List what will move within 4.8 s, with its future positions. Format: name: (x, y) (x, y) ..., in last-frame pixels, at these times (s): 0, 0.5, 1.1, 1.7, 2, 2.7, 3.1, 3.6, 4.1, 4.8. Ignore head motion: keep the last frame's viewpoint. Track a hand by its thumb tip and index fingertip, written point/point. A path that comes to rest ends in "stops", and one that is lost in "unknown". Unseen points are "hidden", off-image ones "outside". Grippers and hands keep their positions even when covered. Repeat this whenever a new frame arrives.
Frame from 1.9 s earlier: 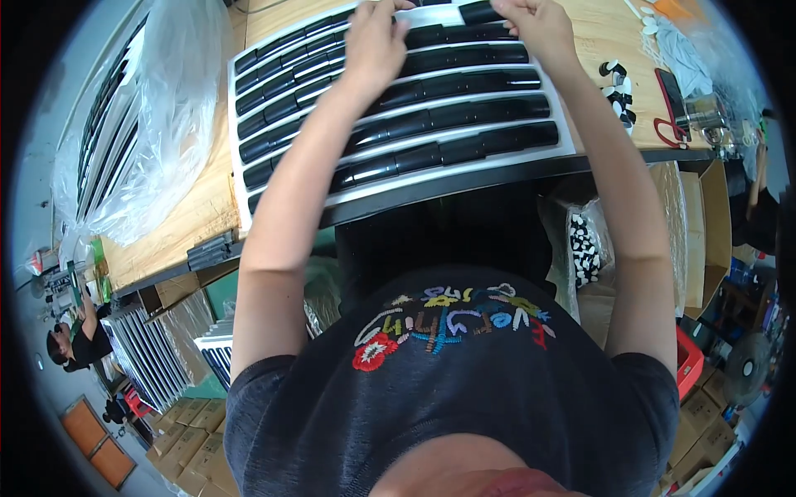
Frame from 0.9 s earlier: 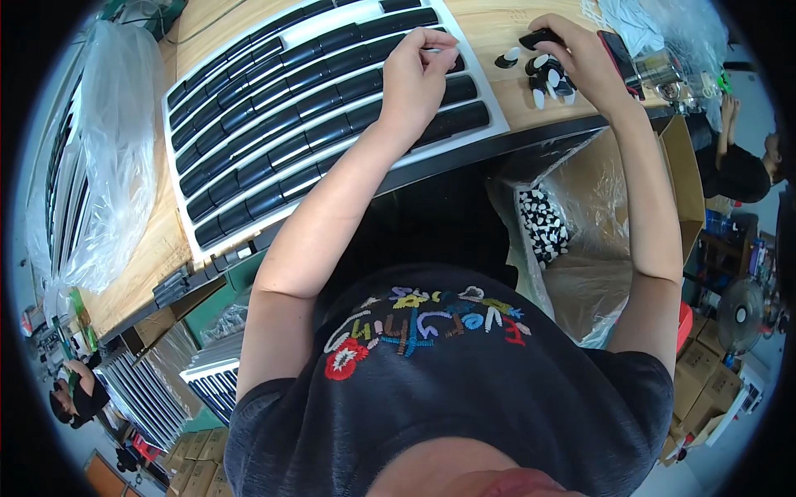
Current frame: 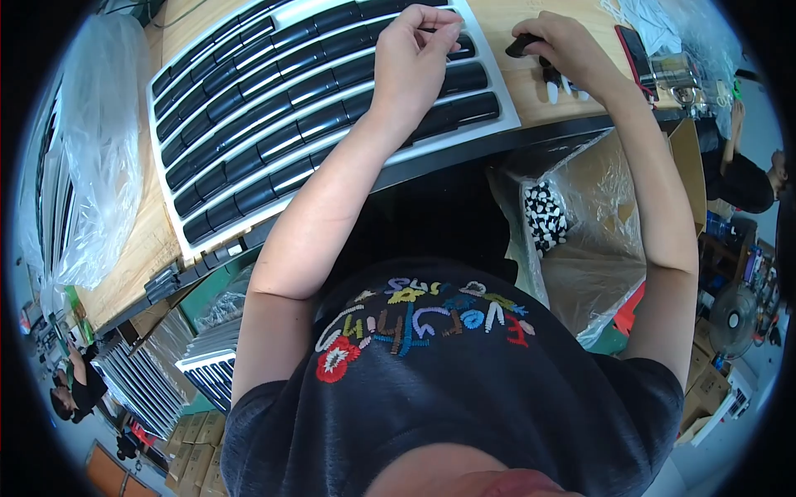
glossy black tube: (522, 46) (525, 34) outside stops
glossy black tube: (259, 29) (259, 29) (273, 17) (445, 14) (641, 71) (550, 40) (541, 48) (542, 45) outside (318, 2)
glossy black tube: hidden hidden hidden (230, 46) (230, 46) (230, 46) (230, 46) (230, 46) (232, 34) (235, 16)
left hand: (456, 26)/(460, 21) (466, 46)/(469, 39) (273, 23)/(287, 8) (420, 3)/(404, 3) (545, 52)/(538, 35) (516, 56)/(512, 39) (514, 57)/(514, 44) (519, 50)/(516, 41) (244, 35)/(259, 22) (258, 15)/(246, 14)
right hand: (531, 45)/(520, 31) (531, 36)/(524, 27) outside (532, 55)/(534, 31) (618, 63)/(620, 49) (555, 45)/(550, 31) (538, 48)/(533, 33) (545, 49)/(538, 43) outside (558, 19)/outside

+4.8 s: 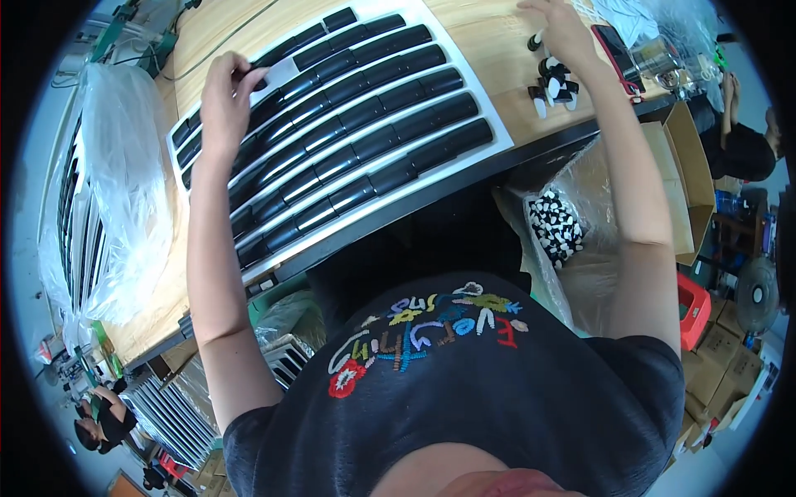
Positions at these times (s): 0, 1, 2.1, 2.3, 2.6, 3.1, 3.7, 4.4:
glossy black tube: (241, 77) (515, 37) (494, 52) (494, 52) (472, 12) (356, 39) (257, 89) (257, 89)
glossy black tube: hidden (219, 122) (219, 122) (219, 122) (219, 122) (219, 123) (425, 40) (508, 34)
left hand: (261, 73)/(250, 73) (495, 55)/(487, 45) (508, 58)/(505, 48) (500, 56)/(497, 48) (466, 34)/(456, 25) (213, 127)/(222, 109) (418, 49)/(402, 29) (475, 58)/(469, 47)
right hand: (528, 32)/(517, 10) (526, 38)/(515, 25) (473, 15)/(490, 27) (478, 13)/(493, 24) (471, 4)/(470, 4) (397, 12)/(414, 18) (517, 60)/(513, 53) (512, 33)/(512, 24)

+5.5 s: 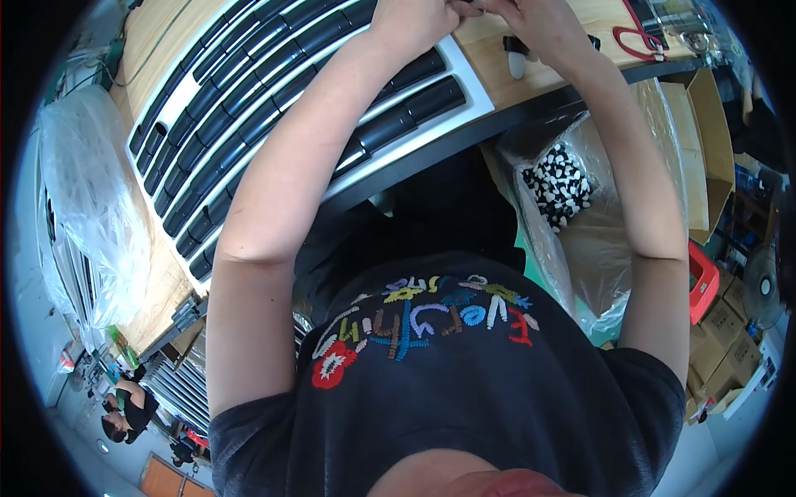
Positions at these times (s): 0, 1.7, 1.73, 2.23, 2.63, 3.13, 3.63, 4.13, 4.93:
glossy black tube: hidden (287, 88) (287, 91) (268, 174) (203, 204) (174, 157) (160, 129) stops
glossy black tube: (155, 137) (155, 137) (155, 137) (155, 137) (155, 137) (154, 142) (153, 148) (183, 135) (244, 198)
black plug with white tip: hidden (352, 47) (351, 57) (322, 140) (239, 171) hidden hidden hidden hidden
black plug with white tip: hidden hidden hidden hidden hidden hidden (522, 51) (352, 44) (278, 171)
left hand: (466, 3)/outside (312, 70)/(324, 50) (313, 74)/(323, 54) (289, 147)/(304, 136) (229, 181)/(224, 177) (157, 151)/(156, 140) (148, 157)/(147, 145) (173, 151)/(169, 136) (250, 185)/(262, 164)
right hand: outside (389, 49)/(399, 49) (382, 62)/(397, 62) (333, 162)/(367, 158) (251, 189)/(275, 178) (192, 88)/(199, 83) (524, 46)/(520, 31) (374, 53)/(395, 64) (290, 186)/(323, 187)

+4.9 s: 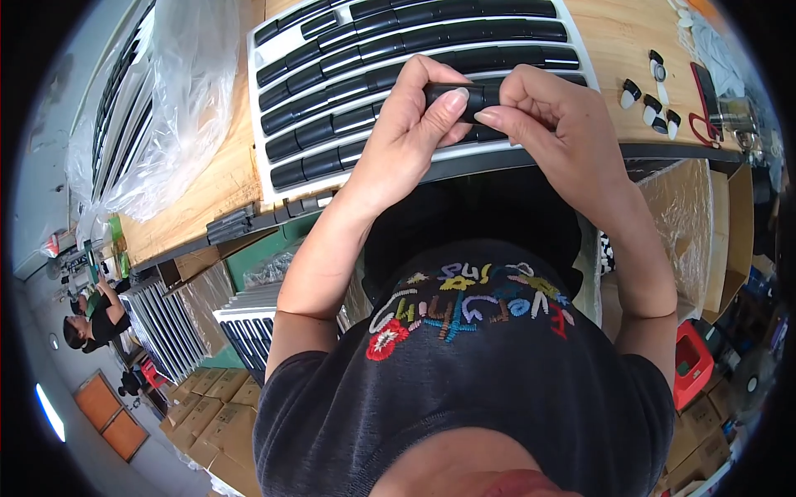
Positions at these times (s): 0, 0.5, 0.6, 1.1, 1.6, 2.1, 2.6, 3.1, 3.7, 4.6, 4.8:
glossy black tube: (450, 99) (459, 84) (535, 10) outside outside outside outside outside outside hidden hidden
glossy black tube: hidden hidden outside outside outside outside (528, 21) (536, 61) (508, 40) outside outside
glossy black tube: hidden hidden hidden outside outside outside outside outside outside (540, 32) (560, 74)
black plug with white tip: (629, 94) (629, 94) (629, 94) (629, 94) (629, 94) (629, 94) (607, 39) (571, 69) hidden hidden hidden
left hand: (460, 93)/(466, 86) (468, 91)/(462, 79) (467, 75)/(455, 35) (481, 100)/(484, 59) (465, 87)/(475, 56) outside (541, 33)/(530, 14) (548, 66)/(537, 51) (520, 42)/(513, 35) (547, 36)/(539, 20) (567, 81)/(569, 69)
right hand: (494, 113)/(524, 126) (487, 87)/(507, 98) (538, 8)/(550, 24) outside outside (643, 93)/(650, 93) (625, 52)/(624, 53) (579, 82)/(594, 91) (535, 46)/(554, 61) (654, 78)/(666, 75) (666, 89)/(667, 82)

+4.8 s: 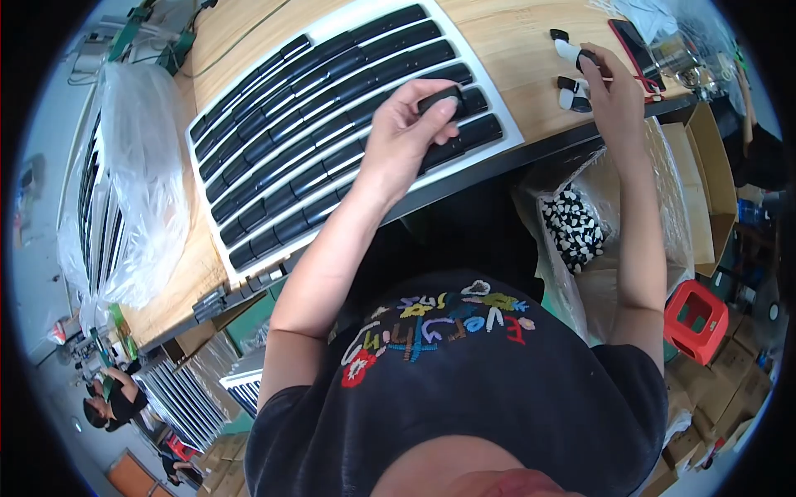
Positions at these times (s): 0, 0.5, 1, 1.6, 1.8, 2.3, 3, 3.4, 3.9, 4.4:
glossy black tube: (439, 102) (446, 123) (421, 128) outside stops
glossy black tube: (295, 46) (295, 46) (295, 46) (310, 30) (305, 38) (426, 86) (445, 124) (437, 127) (436, 175) (356, 31)
black plug with white tip: (576, 56) (483, 114) (460, 120) hidden hidden hidden hidden hidden hidden hidden
black plug with white tip: hidden hidden hidden hidden hidden (567, 100) (518, 81) (460, 118) (465, 169) hidden
left hand: (452, 104)/(456, 89) (464, 126)/(462, 107) (444, 139)/(437, 117) (315, 32)/(324, 18) (303, 42)/(308, 35) (433, 89)/(434, 72) (454, 124)/(454, 105) (445, 126)/(444, 105) (459, 172)/(459, 159) (318, 55)/(300, 32)
right hand: (578, 64)/(579, 56) (496, 125)/(492, 102) (463, 133)/(488, 133) outside outside (568, 83)/(576, 83) (530, 84)/(530, 79) (486, 124)/(480, 113) (476, 113)/(407, 148) (362, 11)/(377, 8)

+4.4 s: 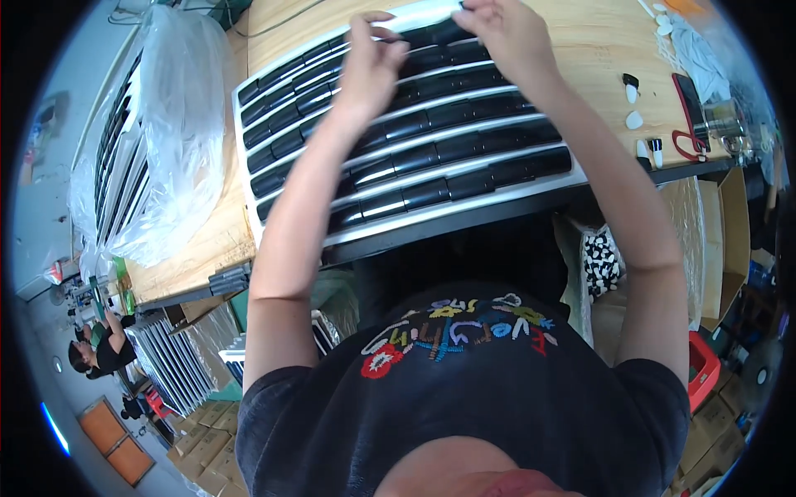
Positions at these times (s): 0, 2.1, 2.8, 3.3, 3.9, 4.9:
glossy black tube: (450, 30) hidden (439, 10) (439, 10) hidden hidden
glossy black tube: hidden (461, 156) (401, 21) (401, 21) (401, 21) hidden
glossy black tube: hidden (321, 56) (307, 40) (521, 160) (543, 199) (541, 251)
black plug with white tip: (631, 87) (492, 153) hidden hidden hidden hidden
black plug with white tip: (643, 154) (643, 154) (647, 154) (650, 154) (576, 206) (568, 242)
left hand: (402, 43)/(387, 15) (474, 151)/(475, 145) (305, 43)/(306, 33) (494, 148)/(497, 131) (534, 186)/(539, 163) (535, 219)/(544, 201)
right hand: (459, 11)/(470, 12) (475, 69)/(440, 107) (541, 22)/(551, 9) (638, 149)/(652, 147) (557, 194)/(572, 176) (593, 132)/(544, 139)

